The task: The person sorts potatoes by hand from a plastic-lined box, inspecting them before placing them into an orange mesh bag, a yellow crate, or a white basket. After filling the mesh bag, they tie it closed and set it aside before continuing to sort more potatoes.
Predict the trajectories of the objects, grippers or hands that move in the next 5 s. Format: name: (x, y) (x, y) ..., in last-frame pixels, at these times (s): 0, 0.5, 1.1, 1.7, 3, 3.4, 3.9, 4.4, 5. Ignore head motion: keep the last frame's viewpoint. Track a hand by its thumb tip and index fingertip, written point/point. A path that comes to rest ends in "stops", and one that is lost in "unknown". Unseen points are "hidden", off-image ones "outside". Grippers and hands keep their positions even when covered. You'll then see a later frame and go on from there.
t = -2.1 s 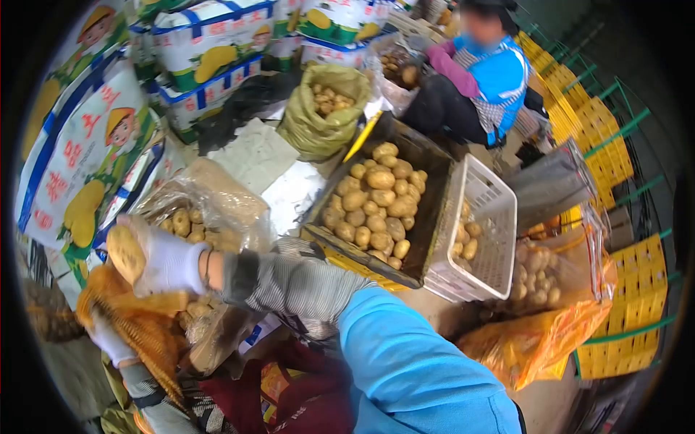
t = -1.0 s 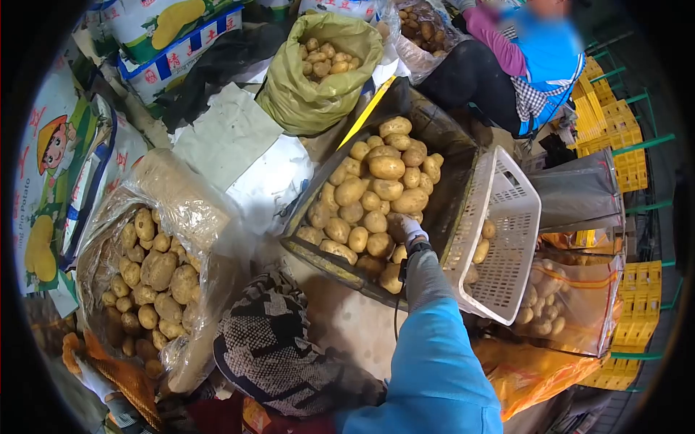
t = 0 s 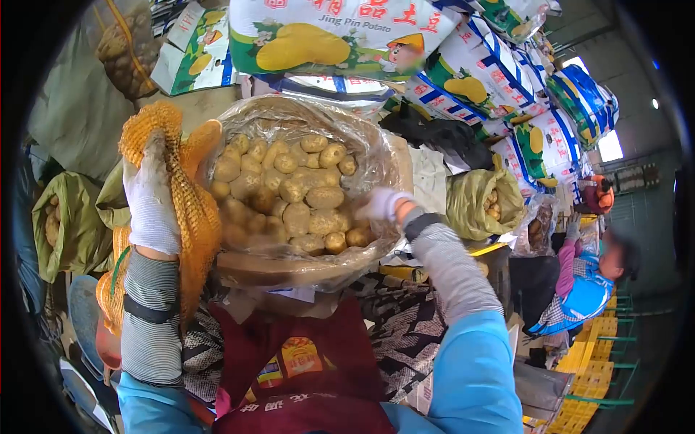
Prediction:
orange mesh bag: (185, 195) (188, 172) (295, 149) (296, 145) (306, 157) (272, 151) (158, 169) (172, 158) (187, 138)
smooth yellow potato: hidden (350, 211) (311, 197) (332, 171) (335, 173) (476, 188) (472, 291) hidden hidden
left hand: (158, 131)/(159, 119) (173, 127)/(180, 114) (290, 141)/(279, 128) (309, 148)/(307, 135) (305, 150)/(293, 136) (251, 181)/(263, 152) (111, 141)/(104, 127) (156, 127)/(148, 108) (187, 121)/(179, 100)
right hand: (358, 215)/(360, 207) (339, 206)/(336, 214) (312, 194)/(301, 173) (336, 170)/(338, 152) (356, 160)/(327, 145) (498, 185)/(483, 171) (467, 287)/(469, 289) (348, 228)/(349, 212) (355, 224)/(358, 200)

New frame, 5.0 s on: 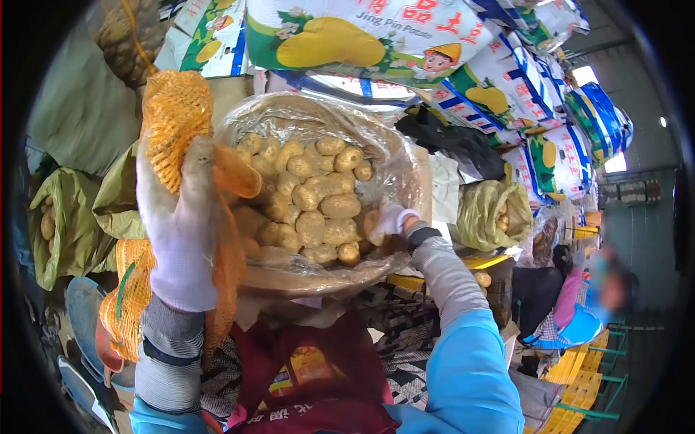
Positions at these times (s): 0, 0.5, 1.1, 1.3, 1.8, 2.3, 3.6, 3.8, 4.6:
orange mesh bag: (201, 163) (336, 180) (363, 167) (325, 180) (166, 188) (213, 193) (339, 185) (332, 184) (334, 156)
smooth yellow potato: (374, 225) (397, 225) (404, 205) (440, 203) (472, 317) hidden hidden hidden hidden
long brownish potato: hidden hidden hidden hidden hidden hidden (358, 239) (364, 214) (373, 212)
left hand: (201, 142)/(189, 111) (390, 230)/(378, 192) (362, 243)/(376, 229) (285, 188)/(300, 155) (116, 155)/(110, 135) (199, 176)/(206, 134) (318, 164)/(313, 148) (332, 177)/(326, 151) (357, 207)/(358, 178)
right hand: (370, 236)/(373, 209) (418, 193)/(379, 189) (431, 191)/(405, 169) (475, 190)/(447, 179) (482, 300)/(477, 298) (356, 205)/(352, 184) (380, 210)/(352, 194) (392, 191)/(363, 181) (386, 185)/(347, 179)

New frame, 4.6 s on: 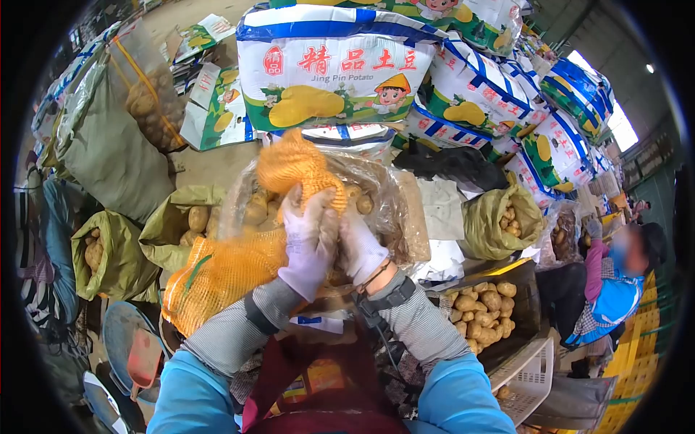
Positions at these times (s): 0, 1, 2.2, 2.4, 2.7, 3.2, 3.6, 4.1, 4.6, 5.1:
orange mesh bag: (295, 174) (298, 171) (305, 205) (288, 207) (303, 202) (317, 215) (271, 210) (221, 222) (213, 191) (240, 220)
long brownish potato: (341, 215) (326, 204) (332, 208) (302, 241) (332, 208) (344, 203) (449, 199) hidden hidden hidden
left hand: (316, 204)/(316, 186) (298, 190)/(291, 166) (289, 187)/(287, 179) (264, 168)/(266, 165) (314, 209)/(314, 194) (331, 226)/(317, 191) (239, 170)/(225, 154) (177, 176)/(190, 167) (208, 176)/(188, 163) (238, 181)/(207, 160)
right hand: (343, 192)/(320, 195) (316, 209)/(324, 184) (323, 213)/(332, 179) (295, 252)/(296, 214) (351, 185)/(328, 181) (367, 179)/(342, 181) (469, 188)/(443, 190) (468, 248)/(473, 237) (341, 236)/(345, 226) (381, 212)/(385, 181)

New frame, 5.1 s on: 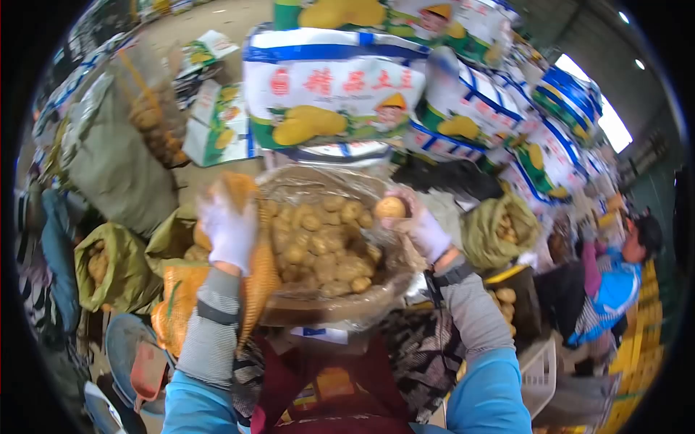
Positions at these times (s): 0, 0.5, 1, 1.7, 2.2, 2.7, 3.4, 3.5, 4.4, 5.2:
orange mesh bag: (250, 233) (259, 252) (252, 210) (256, 221) (249, 209) (239, 229) stops
small yellow potato: (391, 208) (564, 288) hidden hidden hidden hidden hidden hidden hidden hidden
speckled yellow potato: hidden hidden hidden hidden (353, 208) (339, 203) (327, 230) (327, 221) (330, 220) (329, 216)
left hand: (250, 196)/(220, 175) (283, 225)/(276, 201) (264, 250)/(254, 239) (277, 239)/(266, 217) (276, 240)/(262, 207) (313, 236)/(295, 206) (306, 212)/(331, 225) (303, 209)/(332, 216) (323, 225)/(321, 202) (314, 220)/(311, 198)
right hand: (385, 223)/(388, 195) (561, 287)/(573, 273) unknown

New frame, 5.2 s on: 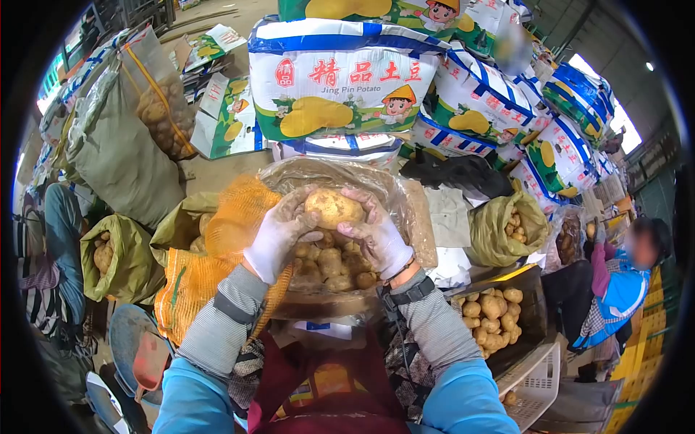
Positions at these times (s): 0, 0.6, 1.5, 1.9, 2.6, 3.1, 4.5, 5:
speckled yellow potato: (332, 208) (462, 217) hidden hidden hidden hidden hidden hidden
large oblong potato: hidden hidden hidden (355, 220) (339, 215) (362, 202) (343, 211) (340, 215)
left hand: (316, 212)/(314, 190) (282, 197)/(296, 187) (246, 183)/(262, 180) (255, 183)/(270, 180) (327, 209)/(333, 193) (344, 210)/(336, 175) (324, 203)/(343, 211) (315, 192)/(348, 212)
right hand: (342, 225)/(345, 191) (482, 218)/(458, 203) (352, 237)/(347, 218) (351, 204)/(343, 211) (369, 193)/(383, 173) (386, 187)/(356, 197) (370, 179)/(359, 184) (362, 184)/(353, 180)

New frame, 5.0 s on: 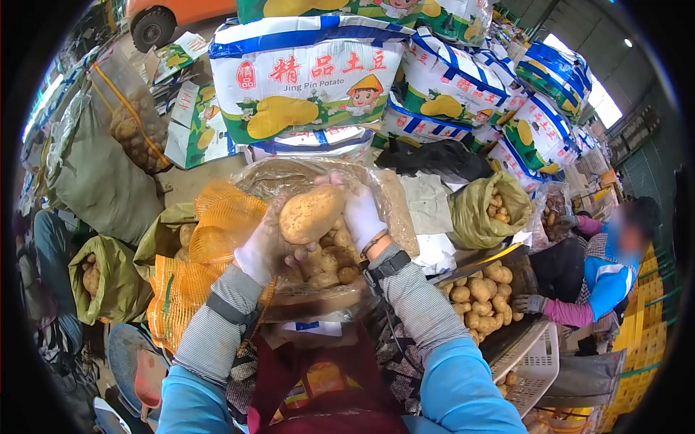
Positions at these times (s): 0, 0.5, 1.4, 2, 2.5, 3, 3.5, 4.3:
large oblong potato: (312, 213) (307, 209) (294, 216) (470, 304) hidden hidden hidden hidden
large dirt-patched potato: hidden hidden hidden hidden (337, 253) (318, 220) (321, 218) (305, 193)
left hand: (281, 192)/(316, 209) (279, 193)/(304, 199) (263, 192)/(282, 189) (258, 208)/(264, 194) (221, 195)/(235, 189) (290, 207)/(296, 203) (310, 209)/(322, 196) (303, 216)/(289, 176)
right hand: (329, 180)/(321, 176) (321, 184)/(326, 179) (295, 242)/(319, 193) (493, 255)/(495, 260) (336, 268)/(330, 247) (321, 229)/(314, 204) (323, 205)/(358, 168) (348, 179)/(352, 168)

